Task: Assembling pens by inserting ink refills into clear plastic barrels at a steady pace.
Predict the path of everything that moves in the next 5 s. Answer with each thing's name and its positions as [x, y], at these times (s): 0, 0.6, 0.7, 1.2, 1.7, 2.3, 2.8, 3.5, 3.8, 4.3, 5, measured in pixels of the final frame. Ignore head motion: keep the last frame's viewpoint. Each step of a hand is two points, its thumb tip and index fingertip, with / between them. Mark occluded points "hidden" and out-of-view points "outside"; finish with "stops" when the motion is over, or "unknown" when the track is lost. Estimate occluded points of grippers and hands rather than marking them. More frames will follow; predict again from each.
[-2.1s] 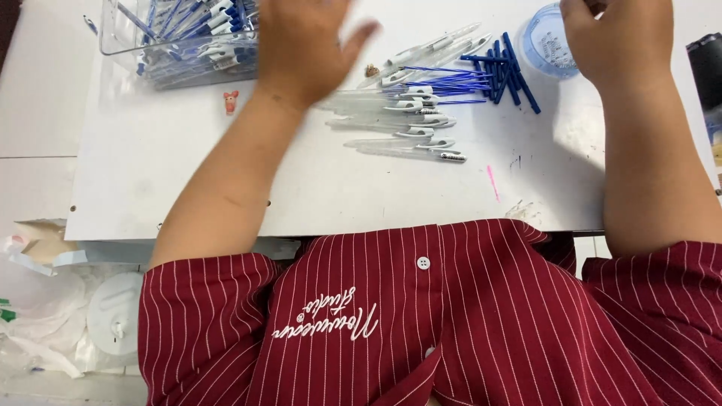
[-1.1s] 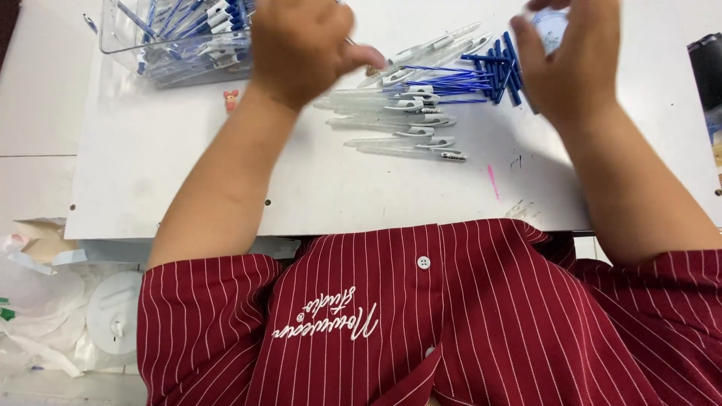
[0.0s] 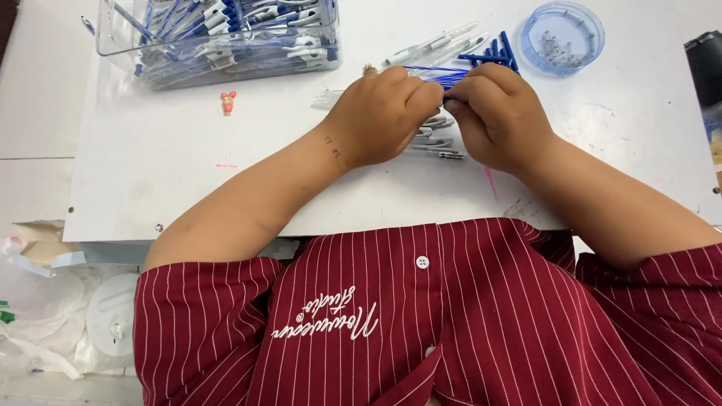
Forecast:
clear pen barrel with white clip: [389, 101] [394, 86] [392, 84] [385, 62] [376, 51] [376, 55] [376, 58] [405, 94] [380, 90] [381, 89] hidden
dark blue pen plunger tube: hidden hidden hidden [496, 45] [530, 54] hidden hidden [520, 44] stops
thin blue ink refill: hidden hidden hidden [450, 56] [458, 50] [467, 44] [447, 65] hidden hidden hidden hidden
left hand: [411, 103]/[423, 105] [415, 90]/[444, 82] [411, 89]/[445, 78] [402, 55]/[442, 47] [380, 46]/[428, 35] [391, 44]/[437, 41] [399, 56]/[437, 44] [441, 87]/[444, 101] [414, 87]/[437, 83] outside/[282, 34] [396, 31]/[379, 14]
right hand: [456, 98]/[454, 95] [465, 89]/[466, 96] [463, 89]/[465, 98] [544, 27]/[527, 67] [527, 69]/[542, 89] [503, 43]/[499, 46] [481, 64]/[475, 54] [465, 65]/[471, 111] [528, 2]/[523, 41] outside/[589, 36] [490, 47]/[493, 27]

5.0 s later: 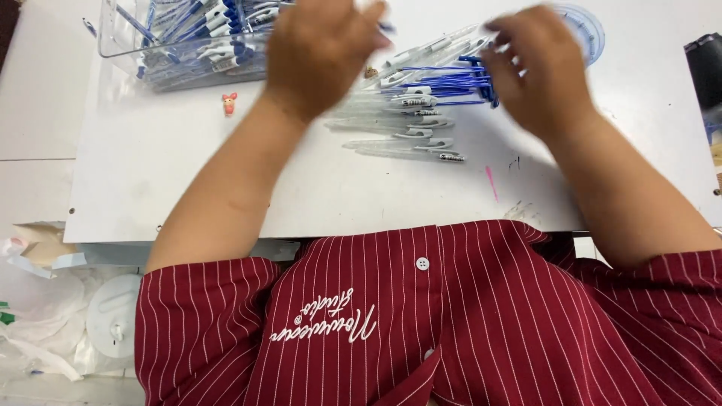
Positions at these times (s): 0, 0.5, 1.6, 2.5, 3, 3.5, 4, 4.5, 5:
clear pen barrel with white clip: [333, 20] [386, 89] [387, 86] [394, 72] [369, 48] [354, 32] [395, 73] [393, 68] [394, 66]
dark blue pen plunger tube: [386, 27] [449, 99] [461, 78] hidden hidden hidden hidden hidden hidden
thin blue ink refill: hidden hidden hidden hidden [450, 72] [431, 71] stops
left hand: [393, 35]/[376, 18] [434, 95]/[420, 90] [417, 82]/[448, 79] [442, 90]/[451, 87] [423, 61]/[437, 63] [388, 30]/[409, 35] [445, 98]/[443, 113] [442, 89]/[455, 98] [438, 90]/[441, 105]
right hand: [487, 51]/[489, 31] [449, 98]/[458, 97] [470, 71]/[471, 95] [451, 101]/[460, 85] [459, 76]/[460, 75] [476, 71]/[476, 55] [458, 68]/[439, 112] [460, 68]/[453, 99] [452, 90]/[445, 101]

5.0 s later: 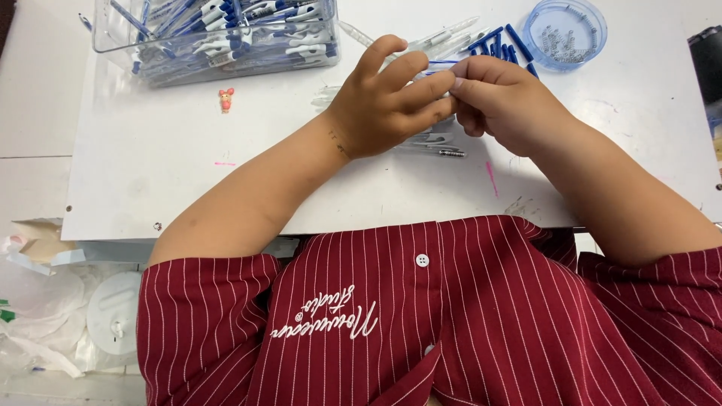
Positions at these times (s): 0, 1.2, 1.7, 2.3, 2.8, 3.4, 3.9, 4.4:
clear pen barrel with white clip: [395, 59] [378, 84] [378, 84] hidden hidden hidden hidden hidden
clear pen barrel with white clip: hidden hidden hidden [348, 39] [384, 80] [387, 83] [357, 43] [373, 61]
dark blue pen plunger tube: hidden hidden hidden [406, 41] [446, 87] [490, 54] [526, 26] hidden
thin blue ink refill: hidden hidden hidden hidden hidden hidden [423, 35] [443, 63]
left hand: [441, 84]/[443, 99] [405, 42]/outside [351, 25]/[289, 45] [396, 24]/[384, 27] [412, 76]/[434, 64] [423, 78]/[458, 70] [355, 40]/[403, 32] [395, 61]/[428, 59]
right hand: [455, 84]/[447, 94] [588, 20]/[576, 9] [530, 30]/[538, 39] [490, 45]/[494, 23] [455, 89]/[454, 84] [461, 88]/[452, 112] [557, 39]/[576, 54] [449, 89]/[455, 71]

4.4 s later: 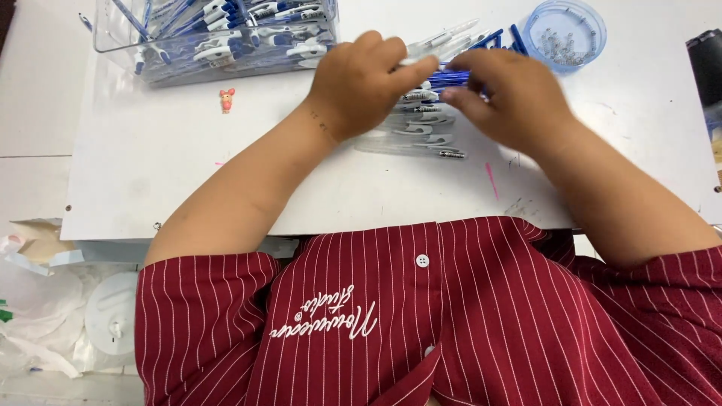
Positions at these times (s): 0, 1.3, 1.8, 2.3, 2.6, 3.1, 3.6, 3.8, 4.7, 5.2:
clear pen barrel with white clip: [375, 61] [395, 67] [376, 80] [377, 82] [377, 82] [377, 82] hidden hidden hidden hidden
clear pen barrel with white clip: hidden hidden hidden hidden hidden hidden [288, 37] [347, 81] [372, 107] [400, 69]
left hand: [396, 62]/[429, 60] [444, 76]/[451, 85] [418, 79]/[429, 59] outside/[285, 26] outside/[284, 36] unknown
right hand: [450, 90]/[455, 73] [477, 50]/[435, 87] [519, 11]/[511, 35] [531, 17]/[543, 31] [525, 17]/[540, 41] [531, 10]/[547, 30] [498, 36]/[510, 24] [428, 135]/[431, 110] [414, 148]/[426, 123] [474, 69]/[471, 62]

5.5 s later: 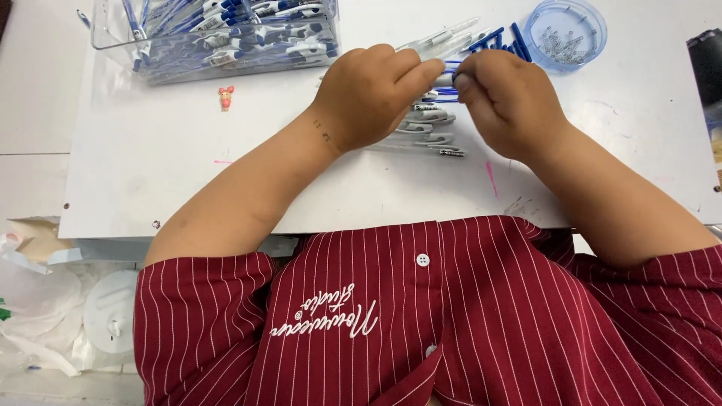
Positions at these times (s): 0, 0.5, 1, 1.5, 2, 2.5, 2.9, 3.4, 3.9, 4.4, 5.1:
clear pen barrel with white clip: [389, 77] [355, 46] [376, 55] [381, 42] [382, 46] [346, 25] [367, 35] [397, 71] [387, 92] [378, 89] [378, 89]
dark blue pen plunger tube: [457, 79] [525, 32] hidden hidden hidden hidden hidden hidden hidden hidden hidden
thin blue ink refill: hidden hidden [447, 67] [454, 48] [461, 31] [466, 17] [445, 59] stops
left hand: [410, 75]/[433, 67] [377, 49]/[416, 23] [408, 52]/[442, 67] [435, 64]/[447, 79] [428, 62]/[450, 76] [388, 12]/[412, 19] [419, 36]/[432, 38] [444, 96]/[437, 105] [434, 93]/[465, 97] [417, 72]/[424, 65] outside/[279, 34]
right hand: [466, 78]/[466, 80] [561, 35]/[572, 54] [457, 92]/[465, 57] [448, 85]/[449, 81] [446, 88]/[448, 86] [522, 20]/[525, 32] [487, 42]/[485, 43] [463, 67]/[449, 117] [484, 45]/[458, 79] [529, 19]/[547, 45] [528, 28]/[548, 37]

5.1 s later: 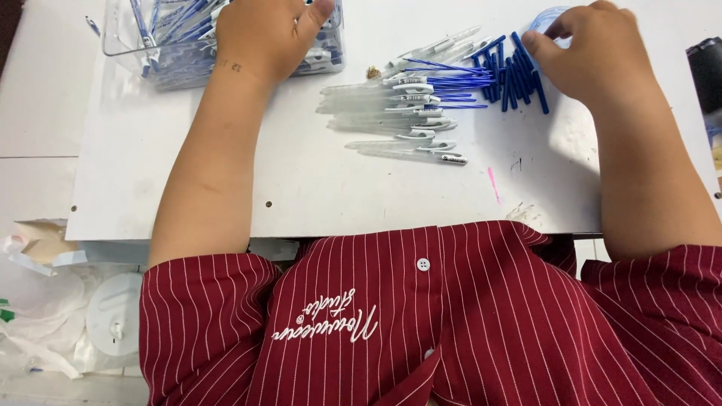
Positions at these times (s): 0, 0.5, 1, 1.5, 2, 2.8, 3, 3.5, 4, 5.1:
clear pen barrel with white clip: hidden hidden hidden [383, 82] [391, 89] [392, 79] [376, 56] [372, 58] [384, 76] [395, 80]
dark blue pen plunger tube: hidden hidden hidden [438, 103] [449, 102] [459, 78] [466, 50] hidden hidden hidden
right hand: [527, 33]/[548, 42] [524, 32]/[539, 34] [533, 17]/outside [450, 105]/[442, 89] [455, 104]/[456, 96] [462, 86]/[468, 85] [500, 52]/[501, 53] [500, 77]/[532, 85] [446, 101]/[451, 91] [469, 74]/[449, 103]

